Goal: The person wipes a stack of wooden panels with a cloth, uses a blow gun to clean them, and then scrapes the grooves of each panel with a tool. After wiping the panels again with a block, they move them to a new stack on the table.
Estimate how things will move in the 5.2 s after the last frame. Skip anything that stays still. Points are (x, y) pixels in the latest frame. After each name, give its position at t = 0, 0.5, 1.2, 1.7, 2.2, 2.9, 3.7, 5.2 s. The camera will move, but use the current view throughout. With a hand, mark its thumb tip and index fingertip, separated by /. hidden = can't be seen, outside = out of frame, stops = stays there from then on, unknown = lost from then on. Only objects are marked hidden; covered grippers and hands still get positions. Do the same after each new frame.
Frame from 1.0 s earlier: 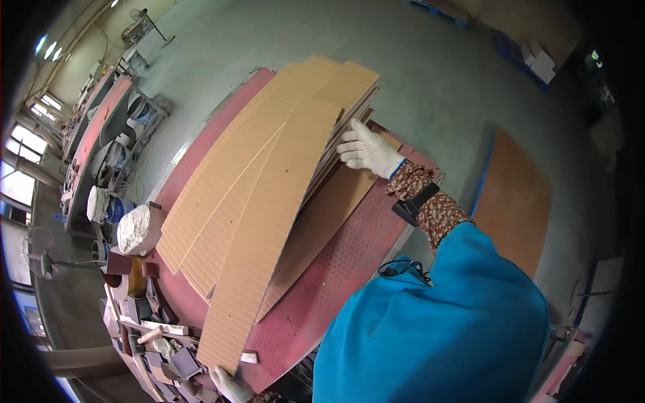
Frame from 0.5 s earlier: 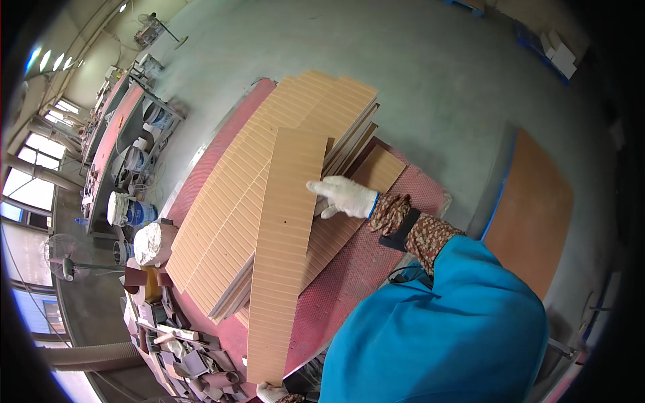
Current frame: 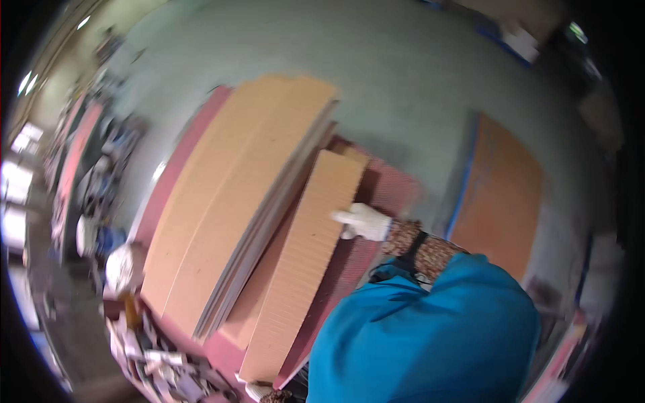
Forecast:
grooved wooden panel: (305, 260) (295, 242) (300, 246) (300, 246) (300, 246) (300, 246) hidden hidden
grooved wooden panel: (237, 201) (237, 201) (244, 178) (239, 207) (248, 209) (267, 224) (300, 251) hidden
stack of white-edged wooden panels: (257, 292) hidden hidden hidden hidden hidden hidden (323, 267)
left hand: (239, 370)/(239, 368) (203, 316)/(199, 314) (181, 302)/(175, 299) (171, 324)/(174, 322) (172, 324)/(179, 321) (188, 347)/(194, 341) (216, 351)/(224, 346) (231, 366)/(239, 360)
right hand: (328, 215)/(324, 220) (339, 197)/(349, 206) (308, 93)/(331, 83) (305, 91)/(323, 82) (307, 102)/(326, 94) (327, 118)/(340, 124) (350, 143)/(364, 145) (384, 130)/(375, 155)

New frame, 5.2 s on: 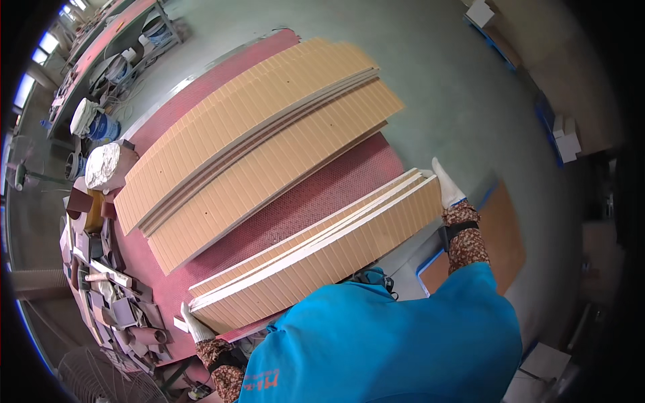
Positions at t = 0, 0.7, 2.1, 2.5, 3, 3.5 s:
right hand: (436, 156)/(414, 172) (431, 155)/(416, 162) (417, 175)/(412, 172) stops

